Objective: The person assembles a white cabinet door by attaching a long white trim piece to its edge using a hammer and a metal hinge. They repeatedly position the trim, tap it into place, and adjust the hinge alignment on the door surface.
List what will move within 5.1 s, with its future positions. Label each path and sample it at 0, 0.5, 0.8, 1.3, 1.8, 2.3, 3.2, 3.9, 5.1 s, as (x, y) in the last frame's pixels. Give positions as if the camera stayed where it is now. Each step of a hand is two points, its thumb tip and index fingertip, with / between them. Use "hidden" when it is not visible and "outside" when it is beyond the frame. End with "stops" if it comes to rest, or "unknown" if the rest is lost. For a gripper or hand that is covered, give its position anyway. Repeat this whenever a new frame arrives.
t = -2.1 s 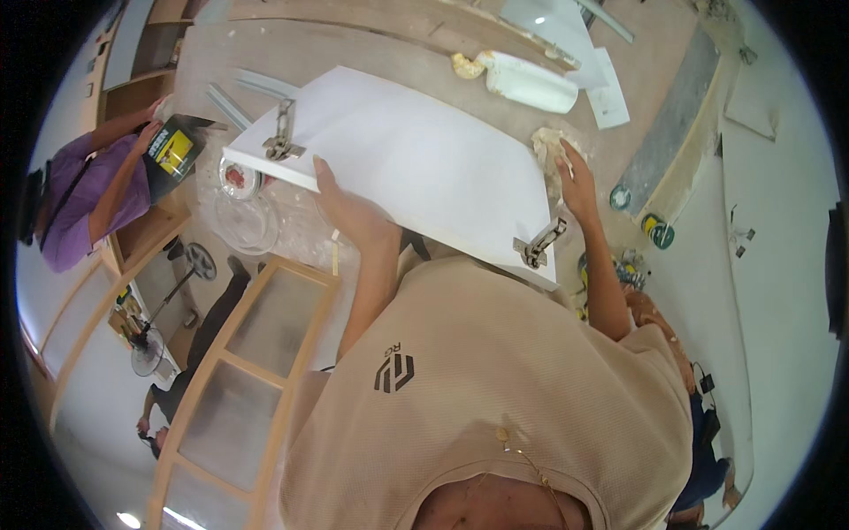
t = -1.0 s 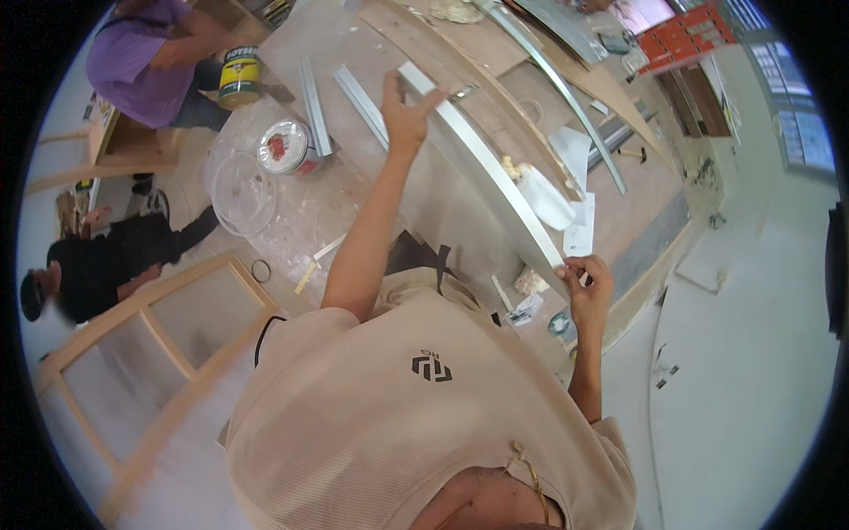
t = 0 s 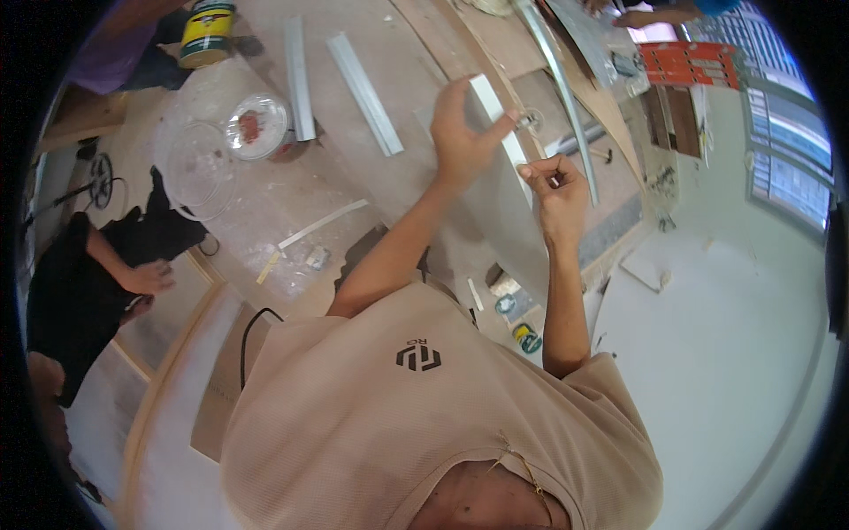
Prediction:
white cabinet door with metal hinges: (484, 179) (494, 206) (476, 202) (592, 262) (637, 338) (605, 245) (657, 306) (642, 325) (624, 312)
left hand: (512, 113)/(479, 82) (465, 95)/(465, 71) (442, 102)/(448, 93) (449, 137)/(471, 129) (525, 233)/(525, 162) (528, 194)/(536, 156) (678, 180)/(710, 182) (756, 339)/(761, 322) (747, 237)/(730, 316)
right hand: (523, 169)/(532, 174) (620, 233)/(626, 215) (519, 301)/(534, 286) (662, 353)/(673, 350) (688, 368)/(736, 361) (634, 412)/(669, 409) (626, 382)/(640, 363) (609, 386)/(621, 363) (604, 377)/(614, 354)

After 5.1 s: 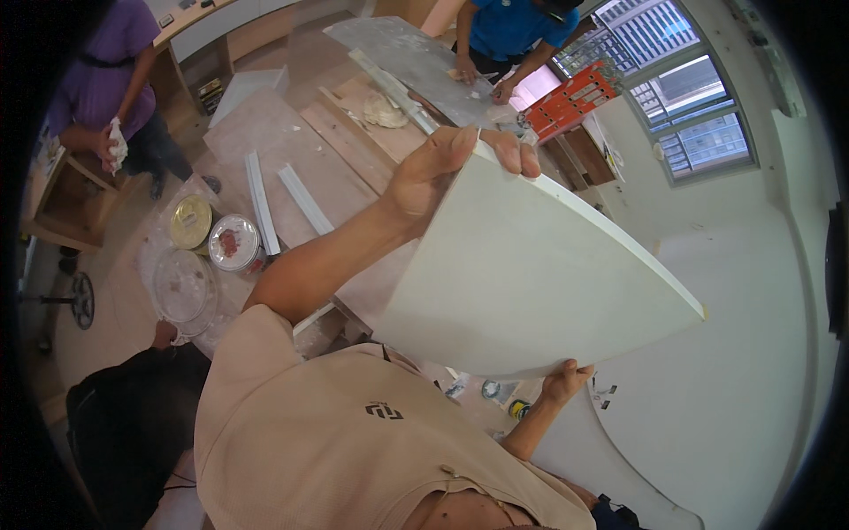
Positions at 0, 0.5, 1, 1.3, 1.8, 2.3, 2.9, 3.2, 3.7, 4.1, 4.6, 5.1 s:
white cabinet door with metal hinges: (524, 272) (540, 258) (520, 269) (498, 304) (461, 283) (442, 276) (423, 292) (425, 288) (420, 279) (407, 263) (420, 277) (439, 270)
left hand: (452, 131)/(505, 173) (421, 90)/(500, 112) (467, 207)/(456, 147) (503, 235)/(473, 203) (459, 198)/(446, 191) (416, 182)/(416, 187) (363, 182)/(369, 193) (354, 180)/(361, 194) (352, 192)/(355, 206) (370, 189)/(377, 201) (375, 179)/(384, 184) (342, 224)/(331, 220)
right hand: (572, 363)/(574, 345) (585, 371)/(591, 360) (565, 326)/(584, 321) (532, 328)/(549, 321) (497, 311)/(516, 302) (470, 304)/(487, 292) (443, 309)/(455, 292) (470, 325)/(476, 308) (424, 302)/(448, 260) (401, 251)/(415, 217) (418, 272)/(436, 241) (467, 292)/(480, 279)

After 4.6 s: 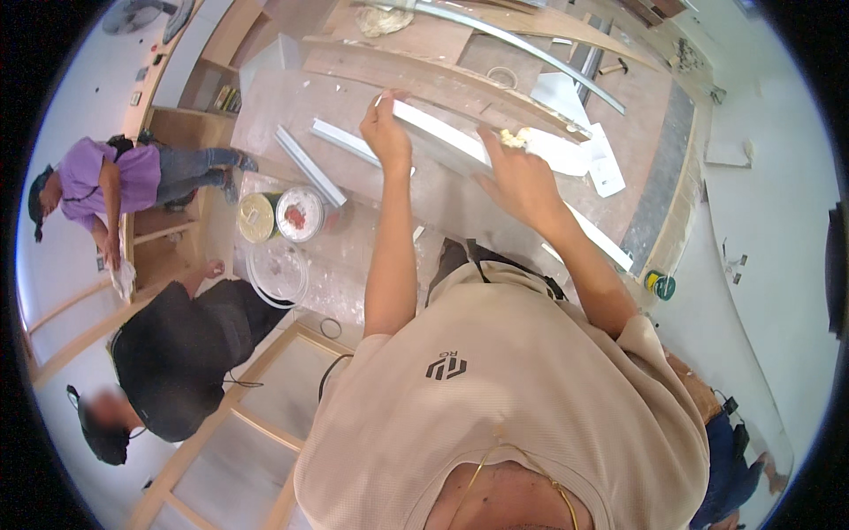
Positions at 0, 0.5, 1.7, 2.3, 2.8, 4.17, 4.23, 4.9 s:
white cabinet door with metal hinges: (484, 179) (503, 164) (577, 122) (580, 187) (508, 184) (497, 203) (497, 199) (476, 228)
left hand: (385, 96)/(402, 94) (391, 148)/(384, 146) (538, 52)/outside (561, 144)/(612, 94) (590, 188)/(652, 171) (551, 191)/(572, 162) (551, 188)/(565, 151) (495, 209)/(483, 174)
right hand: (479, 175)/(488, 132) (545, 181)/(559, 161) (596, 206)/(600, 180) (554, 227)/(555, 210) (587, 192)/(603, 168) (516, 195)/(522, 175) (524, 194)/(528, 171) (588, 173)/(575, 174)

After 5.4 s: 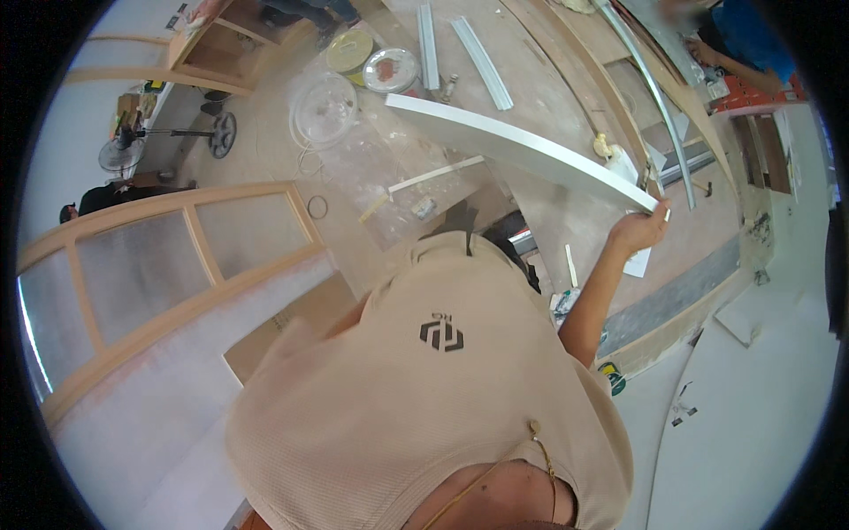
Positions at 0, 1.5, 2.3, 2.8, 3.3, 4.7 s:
white cabinet door with metal hinges: (524, 152) (530, 160) (536, 161) (543, 165) (546, 167) (552, 158)
left hand: (395, 287)/(395, 286) (416, 108)/(426, 103) (402, 105)/(411, 100) (394, 107)/(408, 99) (390, 100)/(405, 92) (482, 81)/(469, 85)
right hand: (668, 204)/(655, 194) (665, 227)/(659, 213) (661, 221)/(652, 211) (653, 222)/(642, 209) (653, 220)/(641, 206) (655, 203)/(637, 206)

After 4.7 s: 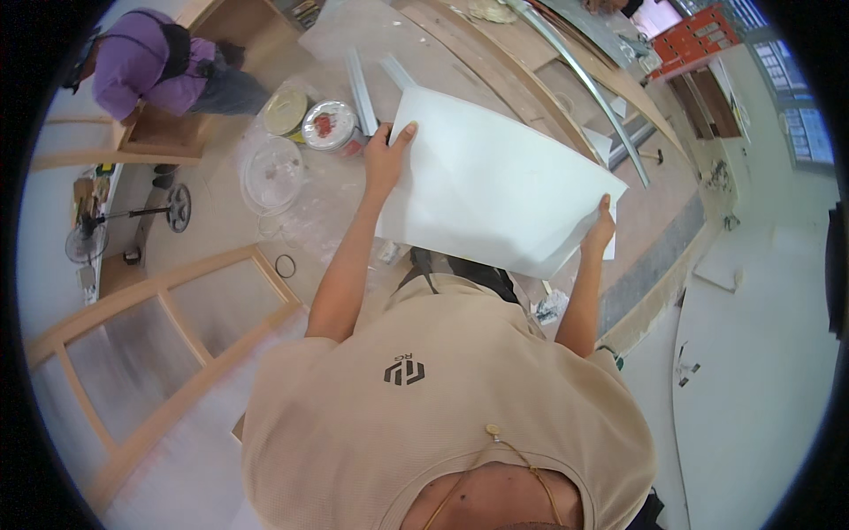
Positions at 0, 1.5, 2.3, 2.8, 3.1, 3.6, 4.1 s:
white cabinet door with metal hinges: (497, 185) (516, 184) (525, 198) (513, 189) stops
left hand: (414, 126)/(403, 131) (476, 96)/(460, 87) (500, 127)/(488, 91) (499, 222)/(486, 194) (509, 232)/(493, 210) (592, 286)/(586, 283) (694, 185)/(689, 179)
right hand: (607, 195)/(591, 202) (590, 219)/(583, 231) (561, 228)/(571, 236) (573, 371)/(572, 370) (602, 383)/(599, 381) (661, 351)/(658, 350) (674, 327)/(669, 327)

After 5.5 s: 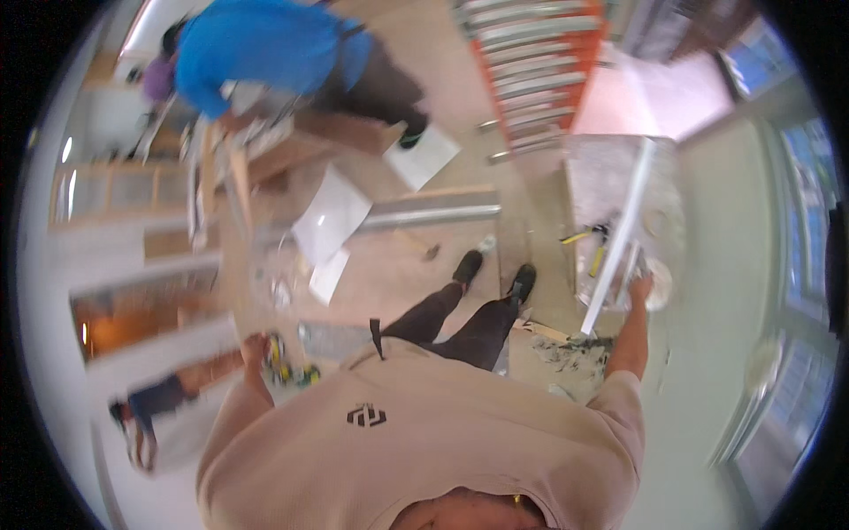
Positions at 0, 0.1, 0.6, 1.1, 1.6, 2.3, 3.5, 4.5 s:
claw hammer with wooden handle: (419, 246) (419, 246) (419, 246) (419, 246) (424, 242) (341, 276) (224, 324) (196, 366)
small metal hand tool: (641, 262) (647, 259) (663, 256) (474, 266) (428, 267) (369, 268) (243, 244) (191, 253)
left hand: (263, 336)/(264, 335) (277, 370)/(276, 366) (362, 444)/(361, 443) (405, 349)/(409, 350) (429, 325)/(430, 324) (423, 336)/(430, 331) (216, 343)/(215, 332) (189, 377)/(189, 373)
right hand: (624, 266)/(638, 259) (645, 273)/(654, 271) (653, 258)/(656, 261) (467, 271)/(476, 269) (440, 243)/(444, 233) (366, 267)/(360, 261) (243, 252)/(249, 244) (191, 258)/(191, 250)

